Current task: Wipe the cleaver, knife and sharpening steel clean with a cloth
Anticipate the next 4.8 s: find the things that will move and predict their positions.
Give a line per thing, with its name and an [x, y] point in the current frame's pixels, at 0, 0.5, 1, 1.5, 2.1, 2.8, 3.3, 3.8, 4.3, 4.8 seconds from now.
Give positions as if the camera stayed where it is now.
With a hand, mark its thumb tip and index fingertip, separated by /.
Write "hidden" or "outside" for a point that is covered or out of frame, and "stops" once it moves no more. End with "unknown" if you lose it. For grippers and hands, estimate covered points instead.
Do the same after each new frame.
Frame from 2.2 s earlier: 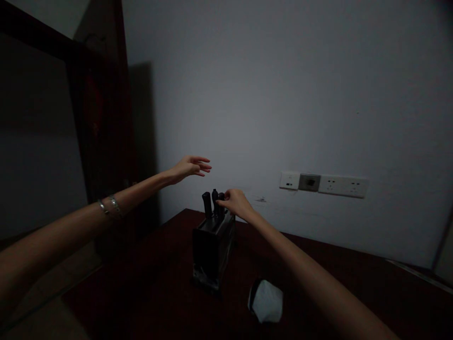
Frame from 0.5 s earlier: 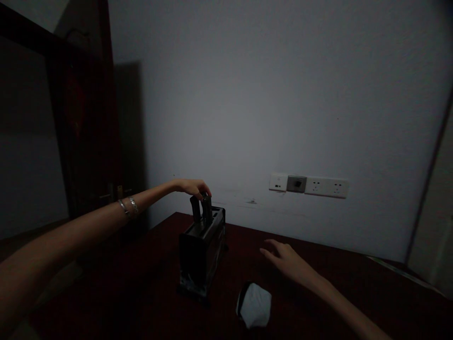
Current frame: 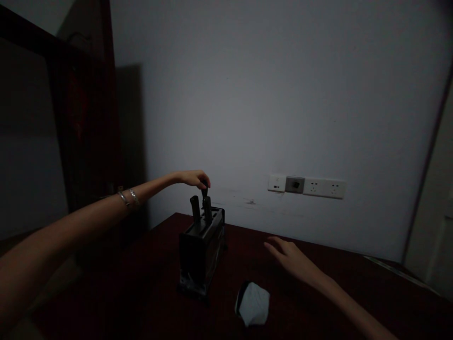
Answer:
sharpening steel with black handle: [205, 195] [207, 168] [241, 150] [282, 213] [292, 261] [311, 291] [308, 307] [306, 307] [288, 307] [289, 304]
pale grey cloth with dark edge: [253, 303] [253, 303] [253, 303] [253, 303] [253, 303] [257, 305] [260, 307] [263, 292] [285, 297] [294, 308]
left hand: [204, 190]/[210, 189] [206, 136]/[212, 135] [231, 107]/[237, 104] [273, 179]/[276, 176] [288, 260]/[290, 250] [282, 337]/[277, 330] [259, 327]/[262, 315] [261, 298]/[263, 297] [273, 274]/[283, 289] [288, 310]/[291, 300]
right hand: [267, 244]/[265, 241] [272, 240]/[271, 236] [277, 218]/[272, 224] [298, 212]/[265, 215] [295, 253]/[289, 254] [310, 288]/[304, 300] [308, 307]/[302, 320] [307, 310]/[299, 323] [293, 313]/[286, 327] [293, 316]/[284, 326]

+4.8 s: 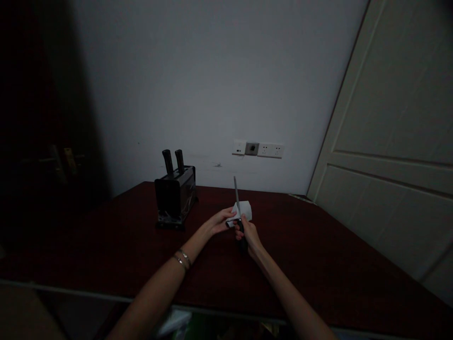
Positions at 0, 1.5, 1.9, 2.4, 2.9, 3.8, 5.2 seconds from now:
pale grey cloth with dark edge: [241, 212] [243, 198] [238, 187] [240, 197] [243, 212] [245, 214] hidden
left hand: [238, 214]/[240, 210] [242, 189]/[243, 193] [240, 178]/[238, 178] unknown

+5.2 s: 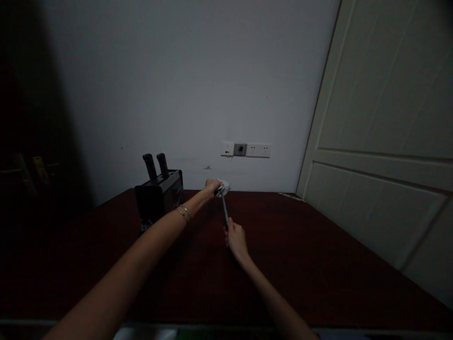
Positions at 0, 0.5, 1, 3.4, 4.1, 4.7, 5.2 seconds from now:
sharpening steel with black handle: [226, 217] [227, 213] [226, 210] [228, 207] [225, 206] [222, 214] [224, 201]
pale grey cloth with dark edge: hidden hidden [213, 208] [219, 201] [228, 214] [217, 184] [205, 190]
right hand: [228, 217]/[224, 230] [227, 215]/[226, 227] [228, 217]/[229, 224] [229, 216]/[233, 221] [227, 218]/[231, 222] [223, 220]/[225, 225] [221, 221]/[228, 219]

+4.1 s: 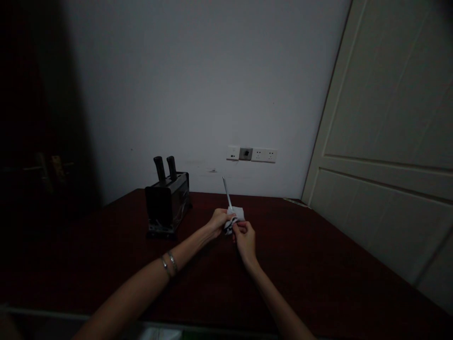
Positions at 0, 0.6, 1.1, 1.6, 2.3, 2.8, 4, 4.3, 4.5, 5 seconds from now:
sharpening steel with black handle: [231, 210] [228, 217] [231, 204] [235, 200] [229, 203] [230, 202] [238, 204] [232, 203] [232, 202] [242, 201]
pale grey cloth with dark edge: [234, 217] [223, 187] [211, 193] [223, 211] [231, 216] [233, 217] [218, 207] [234, 219] [231, 219] [219, 210]
left hand: [237, 216]/[236, 217] [222, 180]/[222, 181] [211, 187]/[210, 189] [224, 210]/[223, 209] [229, 219]/[232, 215] [228, 220]/[232, 216] [218, 210]/[219, 207] [228, 224]/[233, 221] [226, 220]/[230, 218] [218, 212]/[219, 211]
right hand: [233, 222]/[237, 226] [229, 224]/[231, 229] [228, 225]/[235, 222] [236, 219]/[237, 217] [235, 224]/[235, 218] [235, 224]/[234, 218] [233, 223]/[234, 224] [229, 226]/[233, 224] [229, 226]/[232, 226] [237, 219]/[234, 220]

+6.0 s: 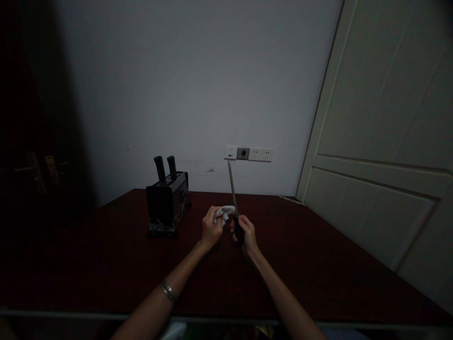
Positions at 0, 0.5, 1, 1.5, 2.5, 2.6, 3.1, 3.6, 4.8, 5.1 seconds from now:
pale grey cloth with dark edge: [224, 212] [239, 217] [222, 214] [221, 210] [223, 211] [231, 216] [237, 218] [218, 211] [233, 215] [233, 215]
left hand: [221, 216]/[223, 213] [227, 220]/[232, 218] [223, 214]/[225, 213] [219, 212]/[221, 209] [221, 213]/[223, 211] [224, 218]/[228, 214] [229, 219]/[231, 217] [221, 211]/[221, 213] [229, 211]/[228, 212] [224, 209]/[224, 210]

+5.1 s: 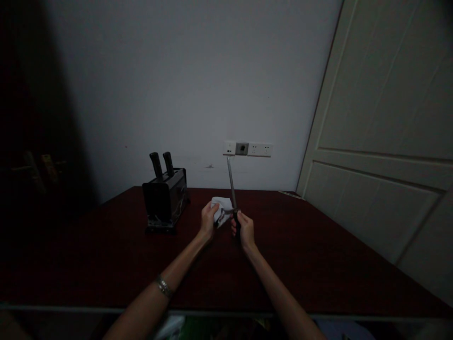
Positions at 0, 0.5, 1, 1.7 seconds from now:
sharpening steel with black handle: [234, 198] [247, 195] [239, 195] [225, 179]
pale grey cloth with dark edge: [222, 211] [224, 211] [218, 232] [218, 232]
left hand: [221, 204]/[221, 205] [220, 218]/[226, 208] unknown
right hand: [238, 210]/[233, 217] [248, 206]/[241, 211] [240, 208]/[235, 210] [225, 186]/[215, 192]

